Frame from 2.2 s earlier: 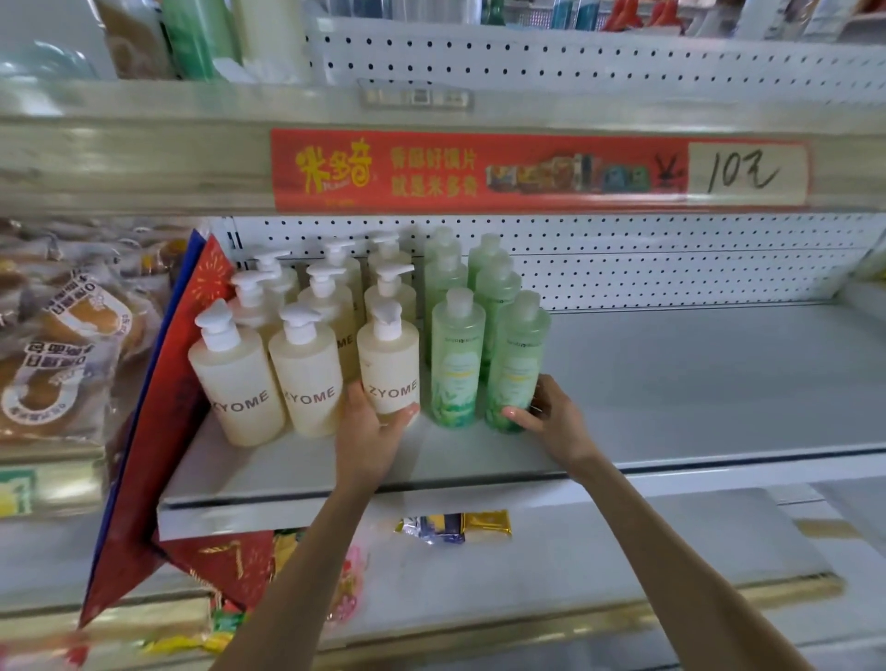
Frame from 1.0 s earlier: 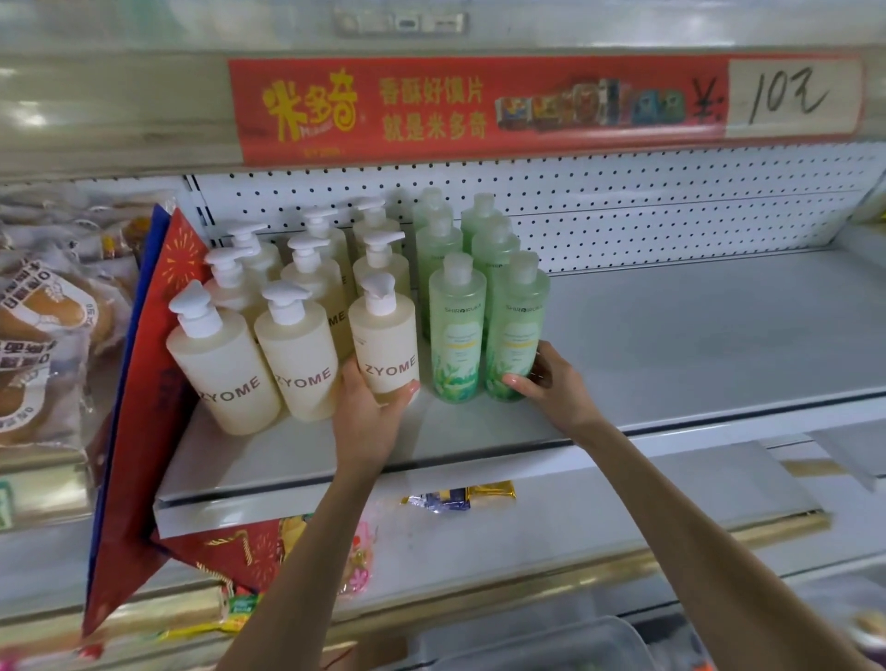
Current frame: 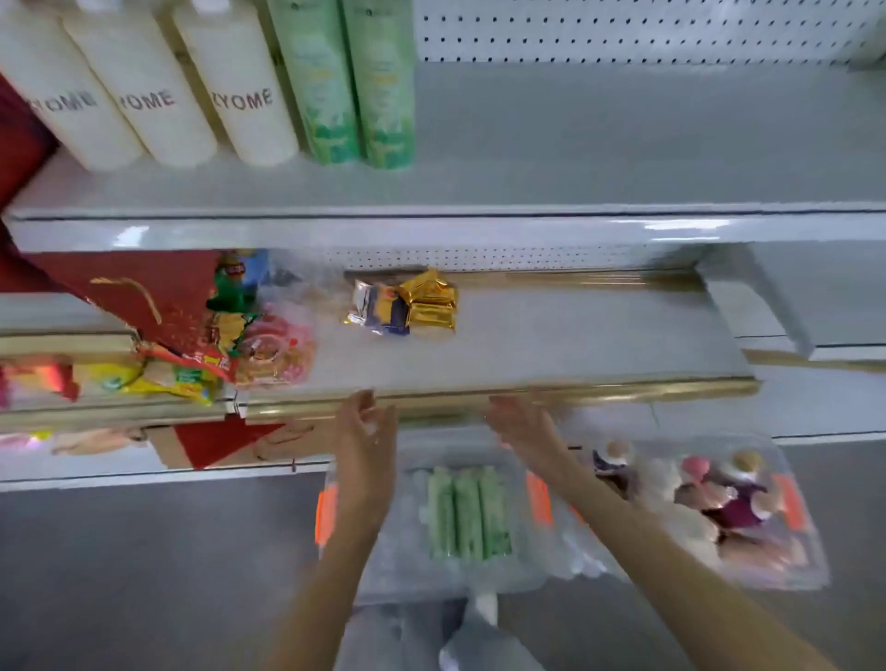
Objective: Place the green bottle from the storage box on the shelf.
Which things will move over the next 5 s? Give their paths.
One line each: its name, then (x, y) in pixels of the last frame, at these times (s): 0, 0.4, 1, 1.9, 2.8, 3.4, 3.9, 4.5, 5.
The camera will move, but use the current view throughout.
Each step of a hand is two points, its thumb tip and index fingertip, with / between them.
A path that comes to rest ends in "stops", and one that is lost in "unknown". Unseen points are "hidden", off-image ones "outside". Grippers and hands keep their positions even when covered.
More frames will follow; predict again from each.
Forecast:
green bottle: (494, 512) (494, 512) (493, 501) (480, 517) (484, 455) (545, 186) (498, 112) (481, 57) (471, 44)
left hand: (386, 403)/(372, 391) (415, 516)/(399, 519) (427, 513)/(421, 511) (423, 512)/(417, 512) (459, 459)/(469, 446) (396, 159)/(359, 125) (391, 117)/(272, 34) (395, 128)/(284, 54) (397, 135)/(283, 58)
right hand: (500, 420)/(493, 416) (484, 507)/(496, 528) (479, 502)/(499, 515) (471, 516)/(486, 516) (479, 462)/(483, 454) (533, 182)/(546, 166) (475, 105)/(497, 69) (452, 46)/(466, 31) (440, 35)/(451, 20)

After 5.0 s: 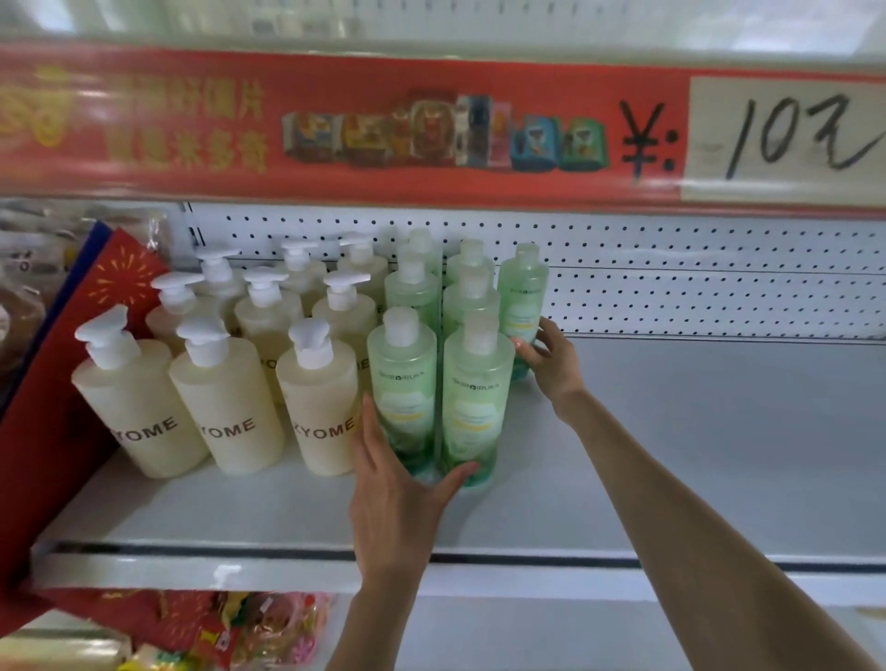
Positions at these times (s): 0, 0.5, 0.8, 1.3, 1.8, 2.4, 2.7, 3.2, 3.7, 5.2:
green bottle: outside outside outside outside outside outside outside outside outside (598, 482)
left hand: (482, 475)/(370, 392) (479, 471)/(368, 392) (477, 471)/(369, 392) (476, 462)/(364, 391) outside outside outside outside outside (437, 569)/(386, 506)
right hand: (511, 339)/(519, 321) (513, 347)/(519, 327) (514, 352)/(519, 332) (572, 468)/(572, 435) outside outside outside outside outside (593, 619)/(616, 549)

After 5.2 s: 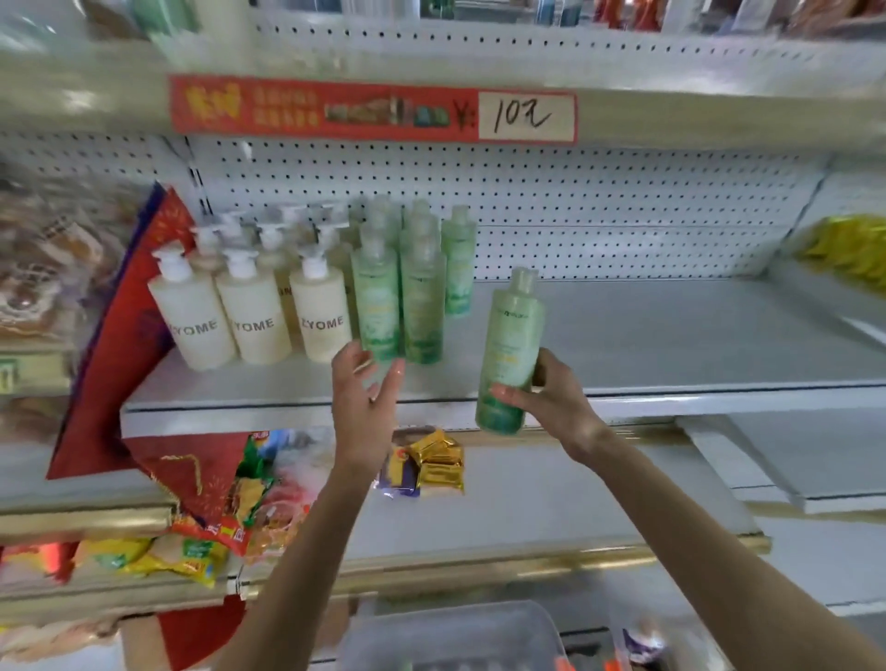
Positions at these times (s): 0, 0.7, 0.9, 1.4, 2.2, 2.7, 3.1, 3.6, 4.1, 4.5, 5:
green bottle: (509, 353) (477, 301) (473, 288) (471, 286) (469, 284) (466, 277) stops
green bottle: outside outside outside outside outside outside outside outside outside outside (440, 590)
left hand: (401, 365)/(370, 339) (413, 353)/(364, 317) (414, 347)/(361, 314) (413, 351)/(358, 314) (410, 349)/(361, 312) (394, 331)/(353, 316) (402, 547)/(389, 526) outside outside outside (404, 607)/(425, 593)
right hand: (490, 391)/(506, 362) (462, 332)/(481, 310) (462, 320)/(474, 308) (461, 326)/(468, 304) (458, 322)/(467, 299) (474, 329)/(495, 315) (437, 527)/(435, 512) outside outside outside (432, 656)/(436, 629)

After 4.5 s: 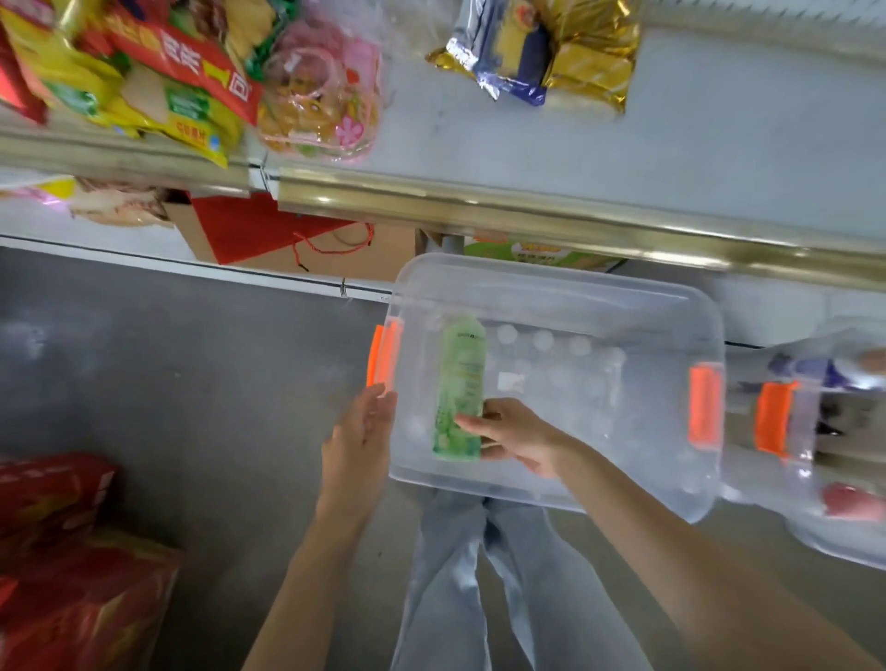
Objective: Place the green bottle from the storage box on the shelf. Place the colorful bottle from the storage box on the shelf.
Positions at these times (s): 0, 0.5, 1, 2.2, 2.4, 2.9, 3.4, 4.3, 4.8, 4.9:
right hand: (455, 420)/(451, 420) (722, 325)/(724, 252) unknown

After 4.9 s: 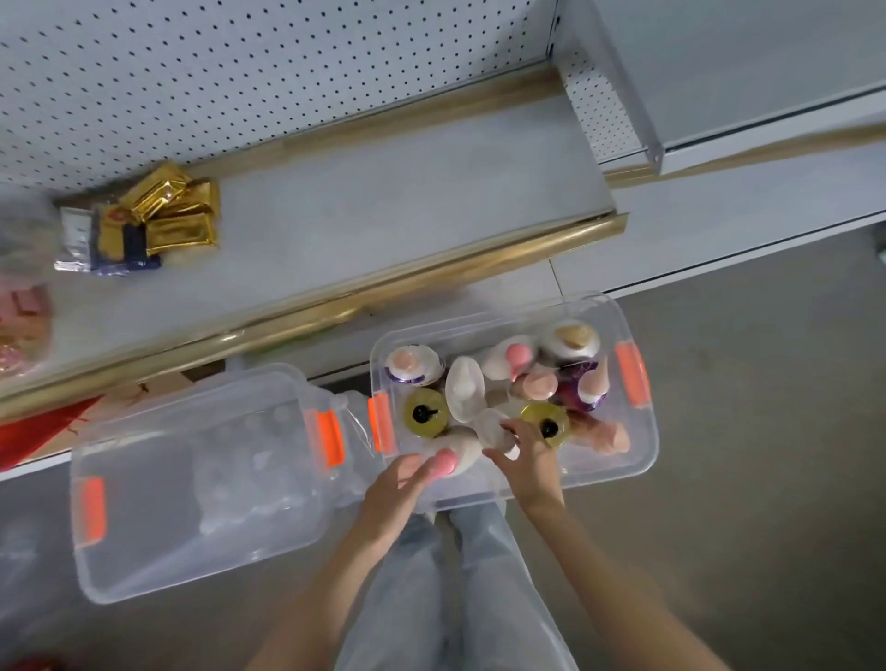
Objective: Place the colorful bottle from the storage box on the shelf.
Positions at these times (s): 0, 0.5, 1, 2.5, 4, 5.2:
Olay pump bottle with pink flowers: (494, 432) (505, 423) (424, 413) outside outside outside
left hand: (443, 459)/(436, 454) (435, 429)/(436, 429) (406, 357)/(417, 313) outside outside (354, 372)/(342, 364)
right hand: (486, 457)/(503, 431) (515, 449)/(523, 423) (489, 338)/(485, 271) outside outside (478, 360)/(482, 342)

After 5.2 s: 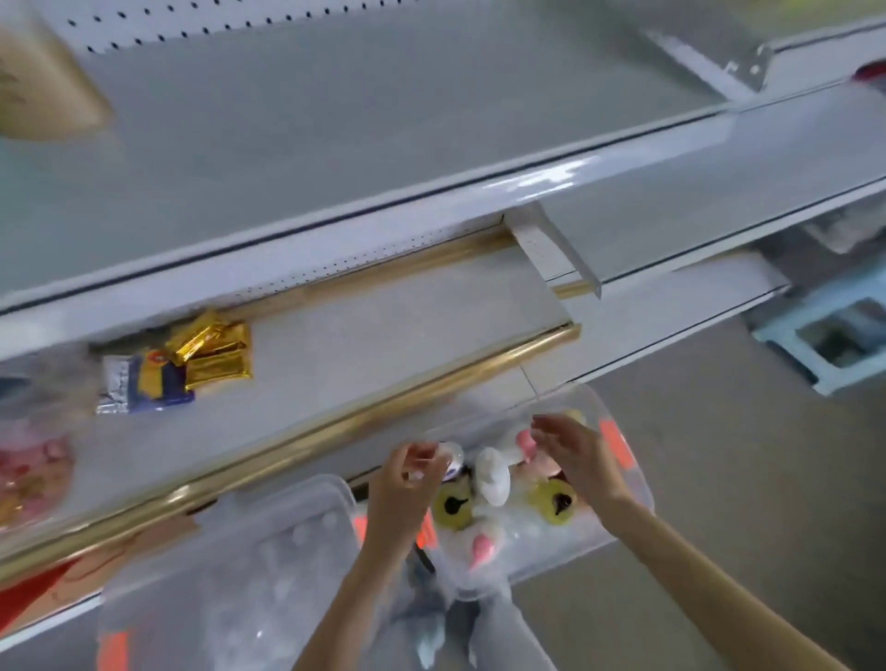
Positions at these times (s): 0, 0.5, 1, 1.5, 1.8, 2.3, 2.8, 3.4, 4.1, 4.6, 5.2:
Olay pump bottle with green leaves: (491, 476) (491, 476) (490, 475) (496, 491) (412, 535) outside outside outside outside outside outside
left hand: (448, 459)/(438, 455) (448, 536)/(421, 537) (439, 525)/(426, 528) (437, 527)/(425, 507) (365, 525)/(358, 450) (72, 626)/(57, 458) outside outside (8, 228)/outside outside (367, 474)/(368, 444)
right hand: (534, 438)/(531, 426) (486, 479)/(503, 458) (488, 476)/(501, 468) (523, 481)/(530, 462) (470, 470)/(458, 439) unknown

